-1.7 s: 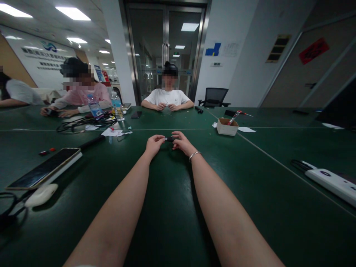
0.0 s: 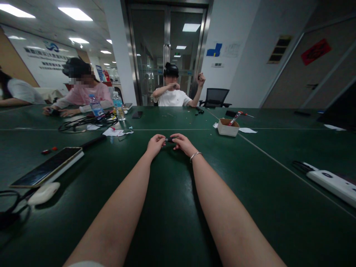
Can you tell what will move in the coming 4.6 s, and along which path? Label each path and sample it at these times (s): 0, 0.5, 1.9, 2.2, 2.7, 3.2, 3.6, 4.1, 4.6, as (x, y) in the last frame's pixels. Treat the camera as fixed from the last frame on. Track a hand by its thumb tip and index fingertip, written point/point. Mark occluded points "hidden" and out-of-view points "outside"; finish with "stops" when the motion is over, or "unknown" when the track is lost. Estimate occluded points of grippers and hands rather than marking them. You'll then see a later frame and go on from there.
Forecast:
left hand: (165, 138)/(165, 138) (167, 140)/(166, 138) (161, 135)/(163, 141) (163, 136)/(164, 141) (164, 136)/(164, 142) (165, 137)/(164, 145) (163, 137)/(164, 145) (160, 136)/(162, 143) (160, 137)/(161, 142)

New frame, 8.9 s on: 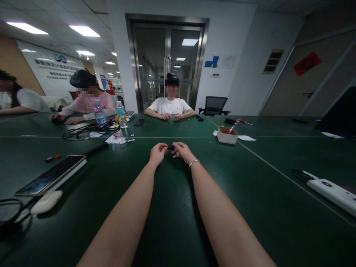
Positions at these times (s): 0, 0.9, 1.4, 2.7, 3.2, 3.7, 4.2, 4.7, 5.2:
right hand: (173, 145)/(173, 144) (172, 149)/(173, 145) (169, 157)/(169, 153) (172, 152)/(171, 147) (173, 150)/(173, 147) (173, 152)/(172, 147) (172, 153)/(172, 147) (171, 151)/(172, 145) (173, 148)/(174, 145)

